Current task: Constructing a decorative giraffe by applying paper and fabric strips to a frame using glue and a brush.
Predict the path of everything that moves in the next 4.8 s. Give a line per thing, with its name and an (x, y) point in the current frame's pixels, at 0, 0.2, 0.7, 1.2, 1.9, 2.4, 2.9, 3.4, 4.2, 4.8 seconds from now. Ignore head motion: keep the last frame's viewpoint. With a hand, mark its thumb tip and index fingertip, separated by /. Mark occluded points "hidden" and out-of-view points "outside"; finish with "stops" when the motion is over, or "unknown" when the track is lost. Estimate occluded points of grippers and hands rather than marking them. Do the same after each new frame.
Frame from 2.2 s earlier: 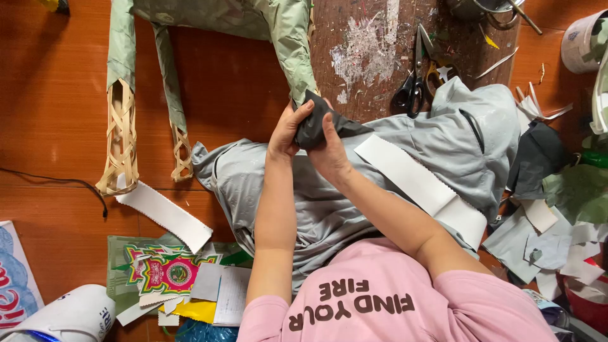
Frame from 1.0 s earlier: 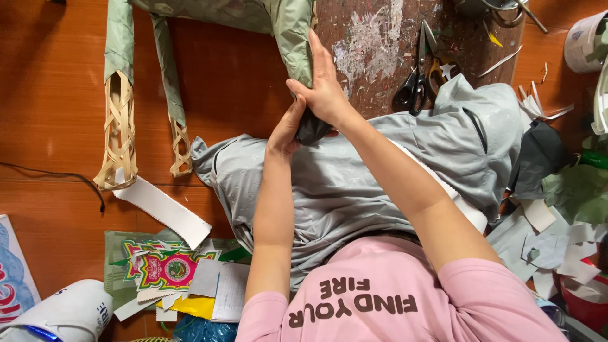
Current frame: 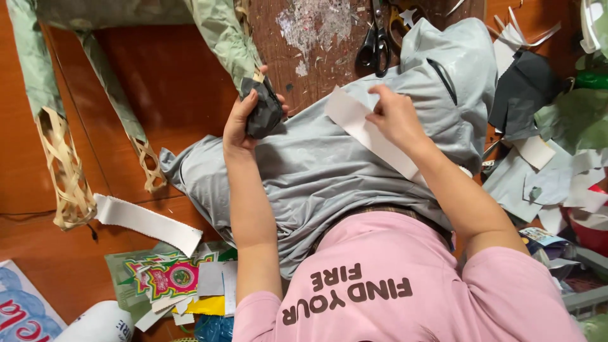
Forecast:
bamboo giraffe frame with green paper: (133, 13) (128, 3) (130, 0) (128, 2) outside outside outside (166, 0) outside (169, 2)
black paper sheet: (263, 112) (262, 113) (263, 112) (265, 115) (253, 121) (259, 116) (280, 111) (276, 113) (285, 111) (287, 113)
long white serrated paper strip: (375, 136) (375, 135) (375, 141) (375, 132) (504, 15) outside (337, 12) (315, 27) (346, 51) (343, 55)
left hand: (253, 92)/(263, 68) (252, 97)/(263, 71) (254, 96)/(265, 72) (254, 97)/(265, 74) (242, 103)/(256, 85) (248, 97)/(261, 80) (252, 74)/(269, 64) (236, 99)/(256, 93) (256, 101)/(260, 108) (270, 101)/(265, 89)
right hand: (367, 119)/(367, 95) (370, 110)/(376, 108) (364, 122)/(372, 118) (376, 114)/(369, 104) outside outside (282, 93)/(265, 85) (281, 103)/(249, 89) (308, 78)/(305, 77) (301, 84)/(300, 77)

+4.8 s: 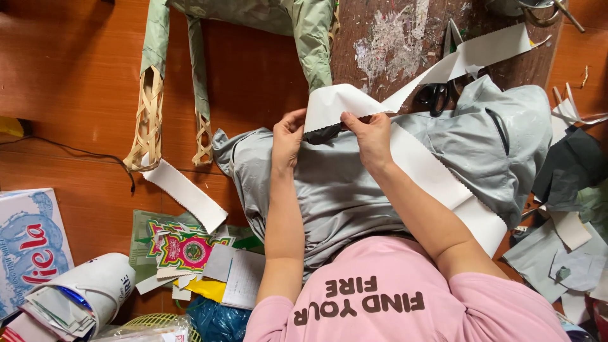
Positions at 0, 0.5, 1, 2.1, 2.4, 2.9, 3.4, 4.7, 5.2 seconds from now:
bamboo giraffe frame with green paper: (242, 13) (235, 14) (235, 15) (243, 3) (226, 12) (214, 9) (215, 12) (263, 12) (218, 7)
black paper sheet: (321, 134) (323, 136) hidden (316, 139) (293, 143) stops
long white serrated paper strip: (394, 102) (388, 98) (386, 78) (264, 112) outside (340, 86) (331, 100) (214, 30) (333, 71)
left hand: (309, 119)/(306, 107) (321, 118)/(325, 107) (319, 117)/(324, 105) (229, 104)/(181, 99) (359, 66)/(386, 27) (300, 103)/(299, 98) (309, 113)/(302, 100) (267, 53)/(242, 35) (301, 91)/(271, 71)
right hand: (344, 113)/(344, 106) (342, 116)/(341, 110) (318, 113)/(330, 84) (317, 103)/(311, 93) (311, 100)/(314, 96) (319, 96)/(315, 97) (326, 108)/(330, 124) (283, 118)/(306, 69) (318, 83)/(319, 78)

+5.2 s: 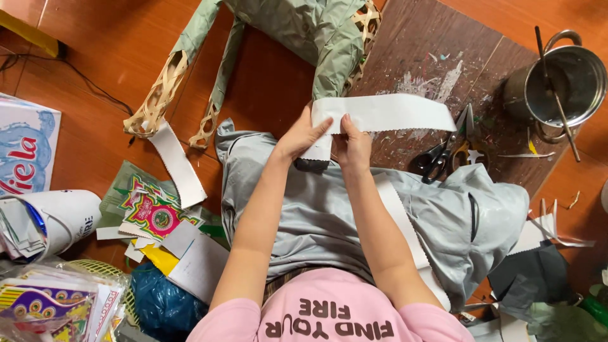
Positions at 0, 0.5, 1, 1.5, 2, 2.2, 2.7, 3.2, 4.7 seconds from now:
bamboo giraffe frame with green paper: (290, 24) (289, 26) (277, 16) (280, 10) (280, 10) (276, 11) (277, 14) (255, 18) (270, 34)
long white serrated paper strip: (366, 112) (339, 113) (318, 116) (338, 84) (332, 96) (323, 94) (314, 114) (305, 107) (317, 114)
thin glue brush: (542, 53) (542, 53) (542, 53) (542, 53) (542, 53) (542, 53) (542, 53) (513, 83) (334, 109)
left hand: (333, 118)/(312, 92) (335, 126)/(312, 98) (330, 127)/(294, 89) (368, 98)/(384, 66) (339, 105)/(322, 83) (344, 112)/(345, 81) (314, 77)/(312, 81) (301, 77)/(300, 84) (313, 96)/(312, 71)
right hand: (349, 117)/(351, 113) (356, 120)/(345, 127) (322, 106)/(319, 103) (347, 102)/(353, 90) (353, 90)/(349, 88) (354, 90)/(345, 91) (489, 51)/(494, 45) (506, 86)/(489, 98) (359, 129)/(357, 119)

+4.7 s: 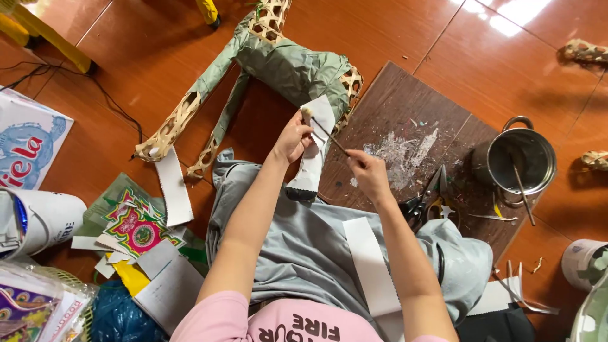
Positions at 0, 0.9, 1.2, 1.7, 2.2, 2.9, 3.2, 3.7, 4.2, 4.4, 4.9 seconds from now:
bamboo giraffe frame with green paper: (285, 71) (293, 65) (293, 65) (297, 65) (297, 60) (296, 56) (301, 59) (302, 64) (296, 61) (293, 68) (355, 68)
black paper sheet: (301, 194) (301, 194) (301, 194) (301, 194) (301, 194) (301, 194) (301, 194) (301, 194) (301, 194) (301, 194) (378, 172)
long white serrated paper strip: (314, 143) (311, 157) (328, 144) (324, 144) (326, 139) (320, 155) (323, 157) (324, 159) (323, 160) (319, 162) (386, 129)
thin glue brush: (330, 136) (503, 186) (519, 202) stops
left hand: (313, 126)/(316, 106) (320, 114)/(324, 101) (318, 108)/(332, 111) (311, 126)/(306, 113) (335, 146)/(315, 114) (337, 146)/(319, 115) (341, 147)/(306, 115) (339, 158)/(318, 127) (326, 154)/(311, 130) (230, 148)/(239, 141) (200, 114)/(205, 108)
right hand: (349, 160)/(348, 151) (494, 180)/(494, 171) (341, 167)/(333, 181) (341, 145)/(340, 150) (355, 147)/(354, 144) (346, 111)/(329, 116) (357, 113)/(331, 107) (332, 117)/(341, 111) (337, 111)/(347, 111) (344, 139)/(333, 138) (387, 140)/(382, 128)

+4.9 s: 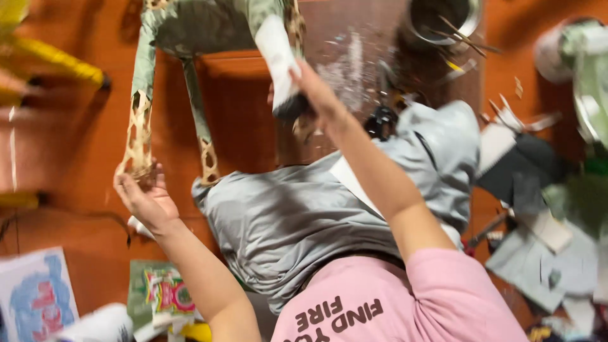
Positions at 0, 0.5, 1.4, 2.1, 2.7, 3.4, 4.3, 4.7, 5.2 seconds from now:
bamboo giraffe frame with green paper: (209, 24) (270, 2) outside (290, 19) stops
black paper sheet: (293, 106) (397, 59) stops
long white serrated paper strip: (277, 59) (379, 30) stops
black paper sheet: (523, 171) (523, 171) (516, 157) (517, 145) (381, 172) (333, 154) (287, 163) (279, 157) (268, 146)
small dark paper scrap: hidden hidden (506, 183) (545, 143) (379, 146) (561, 178) (462, 156) stops
left hand: (120, 175)/(123, 166) (219, 156)/(214, 149) (211, 176)/(209, 169) (226, 179)/(232, 174) (361, 176)/(364, 162) (303, 160)/(300, 151) (275, 165)/(286, 157) (264, 161)/(280, 148) (285, 151)/(280, 146)
right hand: (290, 68)/(282, 59) (409, 82)/(414, 66) (491, 135)/(497, 136) (519, 143)/(516, 151) (364, 168)/(364, 161) (556, 182)/(590, 174) (313, 151)/(309, 134) (309, 182)/(294, 165) (292, 132)/(297, 133)

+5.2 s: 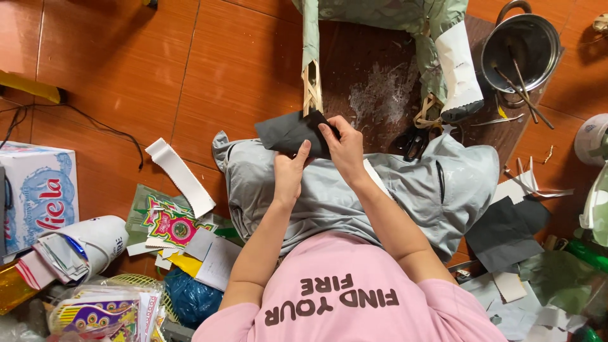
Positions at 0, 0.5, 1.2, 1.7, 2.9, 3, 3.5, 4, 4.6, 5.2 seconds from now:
bamboo giraffe frame with green paper: (375, 13) (367, 11) (361, 13) (368, 12) (310, 64) (312, 64) (313, 48) (312, 31) outside outside
black paper sheet: (295, 133) (310, 130) (319, 132) (318, 122) (305, 122) (305, 121) (302, 127) (299, 131) (292, 145) (300, 148)
long white serrated paper strip: (376, 179) (376, 179) (376, 179) (376, 179) (376, 179) (375, 173) (381, 171) (395, 172) (532, 82) (475, 95)
left hand: (306, 141)/(302, 133) (309, 112)/(292, 101) (324, 114)/(311, 92) (324, 108)/(314, 94) (316, 96)/(315, 93) (316, 97)/(314, 93) (312, 102)/(312, 100) (310, 109)/(310, 104) (303, 123)/(304, 109) (307, 123)/(311, 116)
right hand: (321, 125)/(325, 128) (317, 110)/(323, 111) (344, 156)/(340, 154) (324, 117)/(328, 120) (356, 145)/(360, 136) (369, 166)/(380, 152) (376, 159)/(382, 162) (390, 163)/(389, 158) (519, 42)/(530, 36) (463, 54)/(459, 33)

